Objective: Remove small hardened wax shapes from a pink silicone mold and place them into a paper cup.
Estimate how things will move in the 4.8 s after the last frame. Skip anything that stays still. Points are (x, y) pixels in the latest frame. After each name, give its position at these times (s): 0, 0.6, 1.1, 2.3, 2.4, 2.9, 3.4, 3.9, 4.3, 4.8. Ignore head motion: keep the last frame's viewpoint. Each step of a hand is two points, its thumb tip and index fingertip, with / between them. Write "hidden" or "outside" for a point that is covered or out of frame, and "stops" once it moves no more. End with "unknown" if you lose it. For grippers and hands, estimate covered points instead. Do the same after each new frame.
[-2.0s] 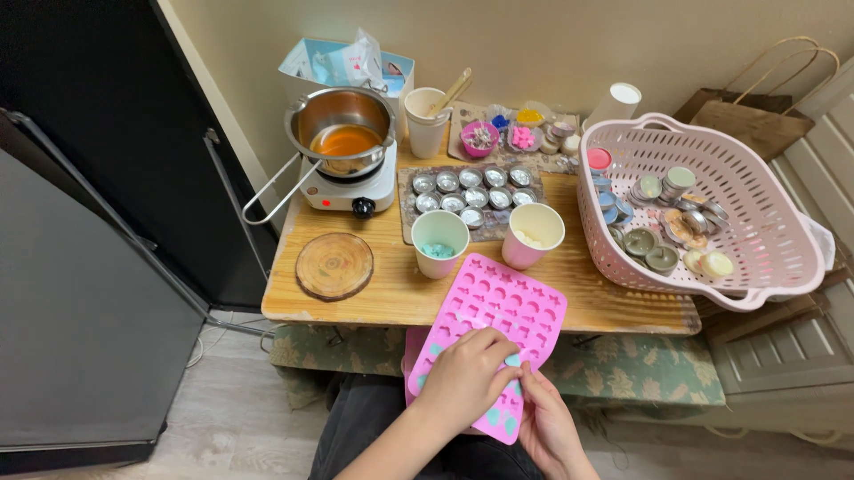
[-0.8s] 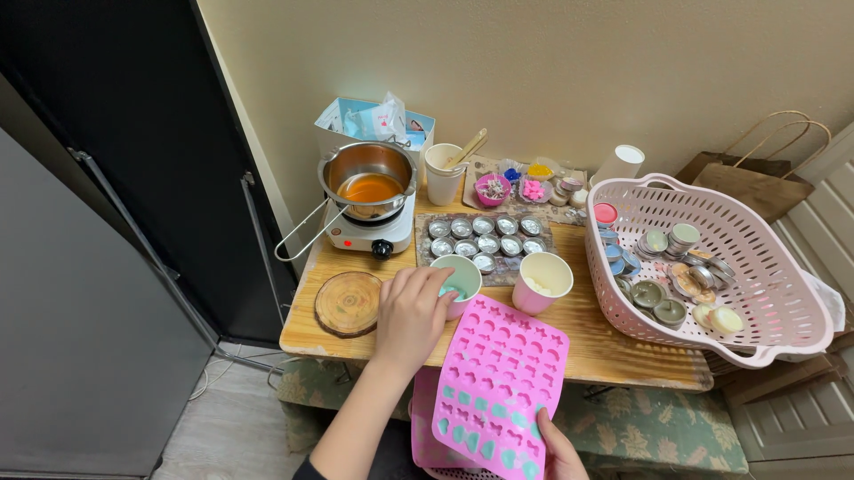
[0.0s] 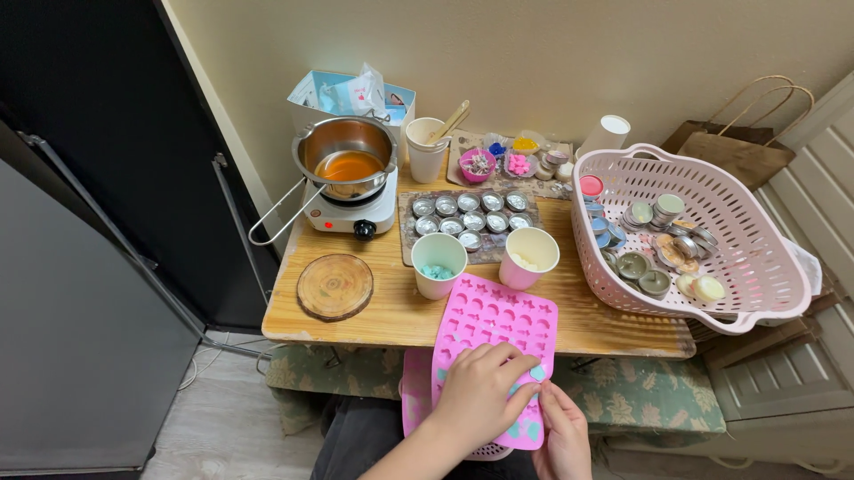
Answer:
teal wax shape: (538, 373) (538, 372) (535, 374) (467, 265) (450, 254) hidden hidden hidden hidden hidden
teal wax shape: hidden hidden hidden (538, 402) (537, 402) (540, 381) (529, 372) (528, 368) (530, 369) (525, 363)
left hand: (534, 389)/(534, 366) (539, 387)/(532, 372) (538, 386)/(534, 372) (468, 278)/(467, 263) (450, 265)/(449, 250) (541, 413)/(535, 363) (533, 392)/(529, 361) (532, 380)/(530, 358) (533, 381)/(531, 360) (529, 371)/(527, 352)

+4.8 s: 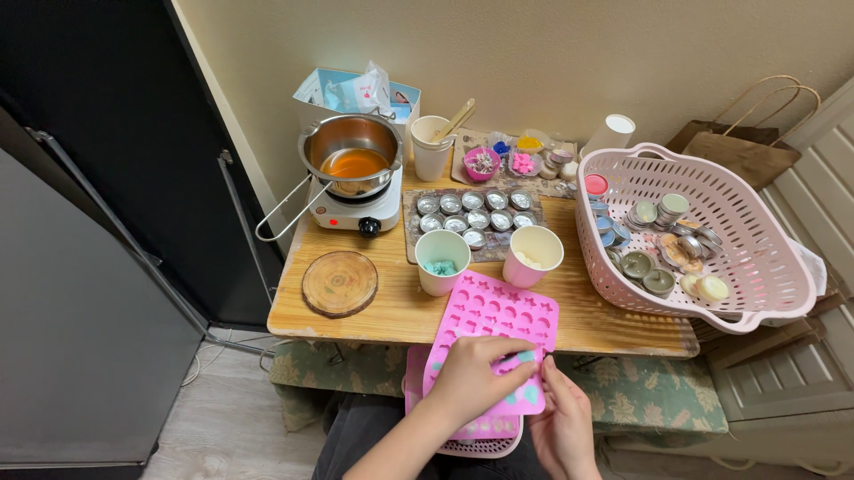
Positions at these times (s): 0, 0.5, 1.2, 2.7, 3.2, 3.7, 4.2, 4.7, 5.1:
pale green paper cup: (442, 260) (442, 260) (442, 260) (442, 260) (443, 247) (427, 277) stops
teal wax shape: (526, 356) (524, 357) (521, 352) (432, 257) hidden hidden hidden hidden hidden
left hand: (529, 364)/(528, 344) (530, 369)/(526, 349) (527, 355)/(525, 341) (442, 257)/(438, 243) (463, 282)/(421, 218) (437, 308)/(399, 247) (498, 356)/(482, 313) (519, 379)/(513, 354) (519, 373)/(513, 354)
right hand: (553, 366)/(532, 360) (541, 368)/(524, 356) (543, 364)/(518, 352) (506, 390)/(492, 377) (515, 381)/(497, 374) (519, 378)/(496, 371) (526, 383)/(503, 380) (544, 368)/(515, 361) (543, 361)/(515, 354)

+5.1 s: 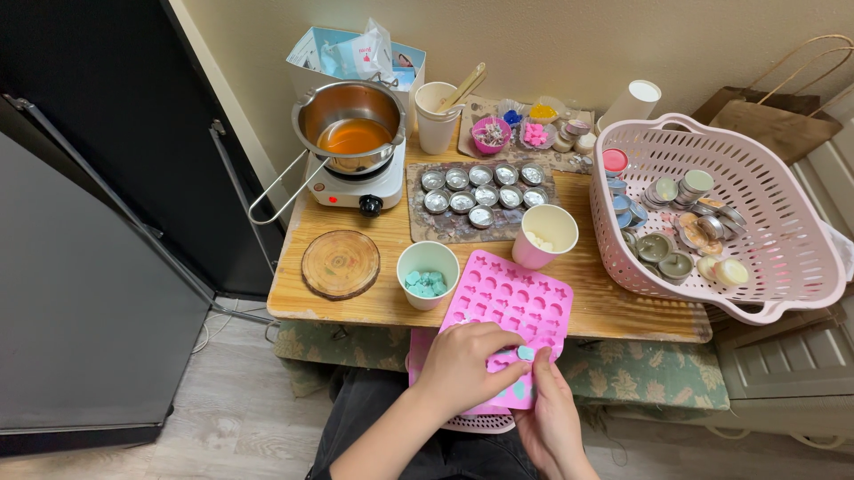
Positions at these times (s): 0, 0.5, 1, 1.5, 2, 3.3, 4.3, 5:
teal wax shape: (526, 352) (529, 352) (473, 289) (422, 269) hidden hidden hidden hidden
left hand: (524, 367)/(518, 347) (533, 363)/(526, 346) (488, 307)/(477, 288) (434, 275)/(421, 258) (499, 349)/(493, 313) (510, 354)/(500, 338) (494, 366)/(493, 333) (487, 362)/(484, 341)
right hand: (550, 351)/(520, 343) (550, 352)/(523, 346) (560, 349)/(525, 336) (523, 373)/(508, 360) (524, 368)/(508, 361) (519, 368)/(504, 357) (520, 369)/(502, 355) (511, 366)/(494, 355)

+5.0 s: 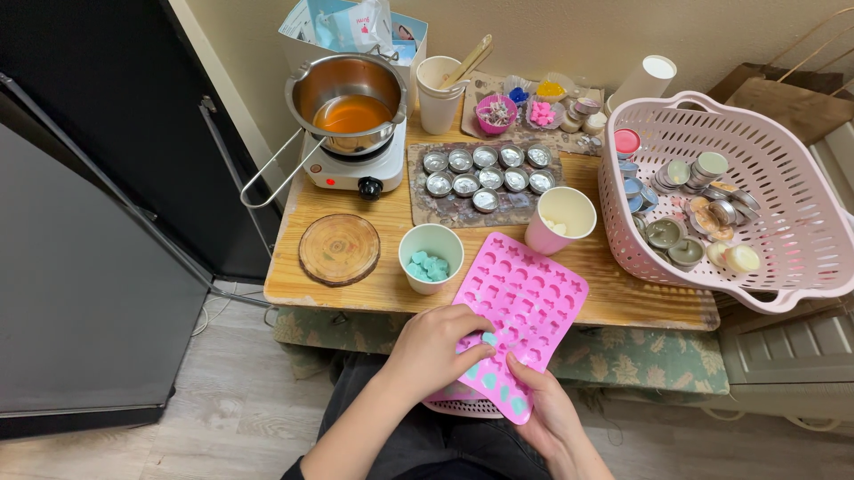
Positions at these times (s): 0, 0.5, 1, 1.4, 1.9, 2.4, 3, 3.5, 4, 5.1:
pale green paper cup: (431, 257) (431, 257) (431, 257) (431, 257) (427, 283) (444, 243) stops
teal wax shape: (488, 339) (491, 337) (489, 326) (429, 256) hidden hidden hidden hidden hidden hidden
teal wax shape: hidden hidden hidden (464, 327) (474, 326) (477, 321) (478, 323) (480, 331) (479, 333) (489, 324)
left hand: (491, 352)/(488, 330) (494, 350)/(490, 327) (492, 341)/(483, 317) (438, 266)/(427, 245) (430, 316)/(411, 316) (470, 272)/(449, 239) (446, 267)/(462, 240) (427, 306)/(406, 307) (476, 346)/(483, 341) (480, 339)/(485, 335)
right hand: (514, 354)/(496, 342) (513, 354)/(491, 346) (517, 357)/(495, 347) (518, 357)/(497, 346) (526, 359)/(505, 349) (528, 354)/(508, 343) (530, 355)/(510, 343) (531, 360)/(508, 349) (551, 351)/(547, 334) (487, 340)/(490, 316)

